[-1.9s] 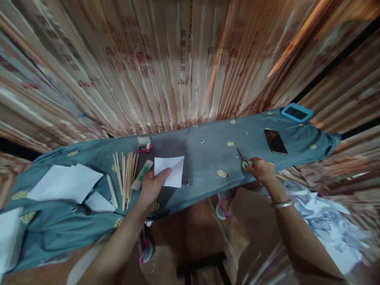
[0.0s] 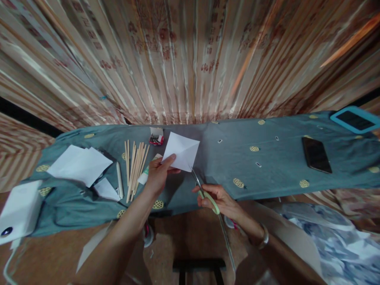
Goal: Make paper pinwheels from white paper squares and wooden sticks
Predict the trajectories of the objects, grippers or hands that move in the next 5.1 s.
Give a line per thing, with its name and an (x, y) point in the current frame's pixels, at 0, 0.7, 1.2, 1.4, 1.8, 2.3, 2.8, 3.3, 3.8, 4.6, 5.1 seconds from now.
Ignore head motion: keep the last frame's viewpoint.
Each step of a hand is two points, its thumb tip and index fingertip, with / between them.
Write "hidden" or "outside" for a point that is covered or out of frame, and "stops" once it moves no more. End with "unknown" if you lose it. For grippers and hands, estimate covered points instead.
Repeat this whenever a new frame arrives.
creased white paper square: (181, 151) (185, 153) (185, 153) (185, 153) (185, 154) (187, 155) (188, 156) (189, 157) (188, 156) (196, 178) (193, 166)
green-handled scissors: (204, 192) (203, 190) (202, 189) (202, 189) (201, 188) (202, 187) (202, 187) (202, 187) (202, 188) (221, 167) (218, 166)
left hand: (178, 155)/(177, 158) (182, 157)/(181, 161) (182, 157)/(181, 160) (182, 157)/(181, 160) (182, 157)/(181, 160) (183, 158)/(182, 162) (185, 159)/(184, 163) (186, 160)/(185, 164) (185, 160)/(184, 162) (193, 176)/(190, 178) (200, 174)/(197, 170)
right hand: (199, 203)/(193, 196) (198, 199)/(192, 192) (197, 199)/(192, 191) (197, 199)/(192, 191) (196, 199)/(192, 192) (196, 197)/(192, 191) (195, 197)/(193, 192) (195, 196)/(194, 192) (194, 197)/(194, 194) (209, 177)/(210, 170) (204, 173)/(210, 167)

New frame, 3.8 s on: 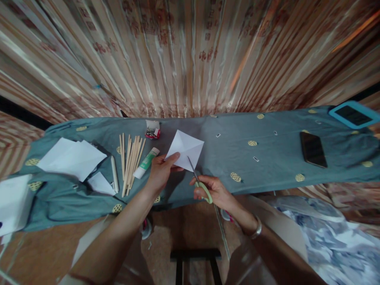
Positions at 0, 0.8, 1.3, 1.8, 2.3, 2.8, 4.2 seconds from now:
creased white paper square: (185, 150) (193, 173) (191, 160) (172, 149) (177, 151) stops
green-handled scissors: (199, 182) (218, 162) (216, 161) (204, 181) (200, 184) stops
left hand: (182, 154)/(181, 156) (190, 170)/(187, 173) (197, 168)/(194, 164) (180, 153)/(174, 151) (182, 156)/(178, 155) (183, 158)/(180, 156) (182, 159)/(178, 158)
right hand: (191, 191)/(191, 188) (206, 172)/(208, 165) (201, 168)/(207, 161) (197, 188)/(195, 185) (191, 196)/(192, 192) stops

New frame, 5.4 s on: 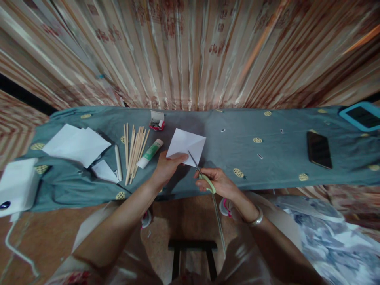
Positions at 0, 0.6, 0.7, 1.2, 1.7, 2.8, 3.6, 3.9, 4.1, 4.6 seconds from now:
creased white paper square: (186, 147) (187, 147) (185, 146) (190, 150) (199, 162) (205, 146) (178, 135) (181, 138) stops
green-handled scissors: (202, 173) (202, 174) (202, 174) (227, 154) (222, 153) (228, 148) (203, 170) (200, 171) stops
left hand: (189, 156)/(184, 157) (189, 155)/(184, 157) (188, 154)/(183, 154) (190, 157)/(186, 157) (195, 165)/(194, 166) (204, 159)/(202, 160) (176, 137)/(183, 136) (178, 141)/(185, 135) stops
right hand: (194, 183)/(196, 181) (194, 184)/(196, 182) (194, 185)/(196, 182) (216, 158)/(214, 155) (208, 161)/(212, 155) (214, 149)/(219, 147) (196, 177)/(193, 177) (193, 179)/(192, 179) stops

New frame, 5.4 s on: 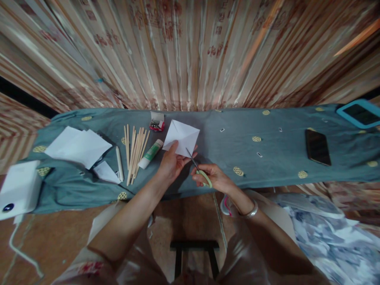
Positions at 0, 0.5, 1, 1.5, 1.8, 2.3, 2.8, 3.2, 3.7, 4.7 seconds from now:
creased white paper square: (182, 139) (184, 140) (185, 141) (183, 139) (173, 135) (194, 165) (196, 149) (188, 146) (175, 137) (180, 141)
green-handled scissors: (199, 169) (199, 169) (198, 167) (199, 169) (207, 173) (221, 155) (216, 151) (212, 153) (200, 173) (198, 171)
left hand: (178, 142)/(184, 137) (181, 144)/(187, 139) (182, 144)/(188, 141) (179, 142)/(185, 137) (169, 138)/(173, 132) (190, 161)/(190, 163) (193, 155)/(197, 153) (194, 154)/(191, 155) (181, 146)/(179, 145) (186, 150)/(183, 154)
right hand: (191, 178)/(193, 178) (190, 177)/(193, 177) (190, 177)/(193, 177) (190, 178)/(193, 177) (201, 181)/(201, 181) (206, 161)/(208, 157) (203, 154)/(208, 150) (199, 153)/(202, 154) (192, 180)/(192, 181) (190, 179)/(191, 179)

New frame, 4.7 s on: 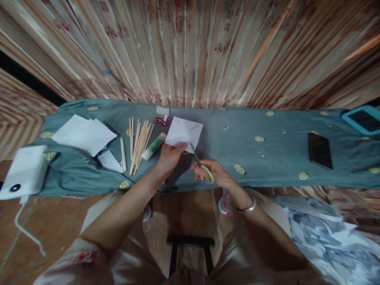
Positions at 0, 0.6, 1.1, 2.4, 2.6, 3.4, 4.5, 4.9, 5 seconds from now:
creased white paper square: (184, 135) (185, 134) (184, 134) (187, 137) (187, 137) (182, 133) (193, 151) stops
green-handled scissors: (200, 164) (200, 164) (199, 164) (199, 163) (199, 163) (206, 166) (227, 150) stops
white glue stick cap: (147, 155) (147, 155) (147, 155) (147, 155) (147, 155) (147, 155) (147, 155) (155, 160) (157, 161)
left hand: (189, 143)/(186, 147) (190, 143)/(187, 146) (189, 143)/(186, 143) (191, 147)/(188, 149) (191, 147)/(188, 149) (187, 142)/(185, 139) (191, 153)/(189, 150) (160, 146)/(160, 136) (157, 151)/(156, 139)
right hand: (192, 170)/(192, 172) (192, 171)/(193, 173) (191, 171)/(194, 173) (190, 171)/(193, 171) (190, 171)/(193, 171) (197, 174)/(201, 167) (229, 154)/(231, 148) (230, 149)/(231, 144) (229, 150)/(229, 144)

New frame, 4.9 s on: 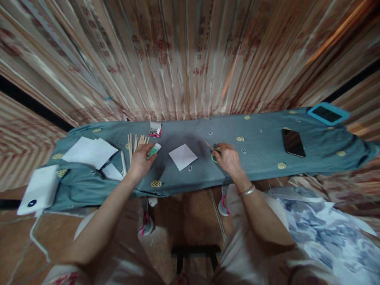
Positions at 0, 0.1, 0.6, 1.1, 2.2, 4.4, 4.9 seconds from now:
green and white glue stick: (151, 154) (151, 155) (170, 160) (202, 161) (197, 143) (200, 145) (200, 145)
white glue stick cap: (151, 165) (153, 166) (164, 170) (191, 171) hidden (160, 153) (160, 153)
wooden stick: hidden hidden (145, 156) (155, 156) stops
left hand: (156, 155)/(155, 147) (153, 159)/(152, 150) (169, 165)/(169, 163) (196, 166)/(198, 169) (175, 155)/(178, 147) unknown
right hand: (215, 151)/(216, 146) (214, 151)/(214, 147) (198, 163)/(195, 161) (203, 155)/(199, 158) (197, 141)/(198, 144) stops

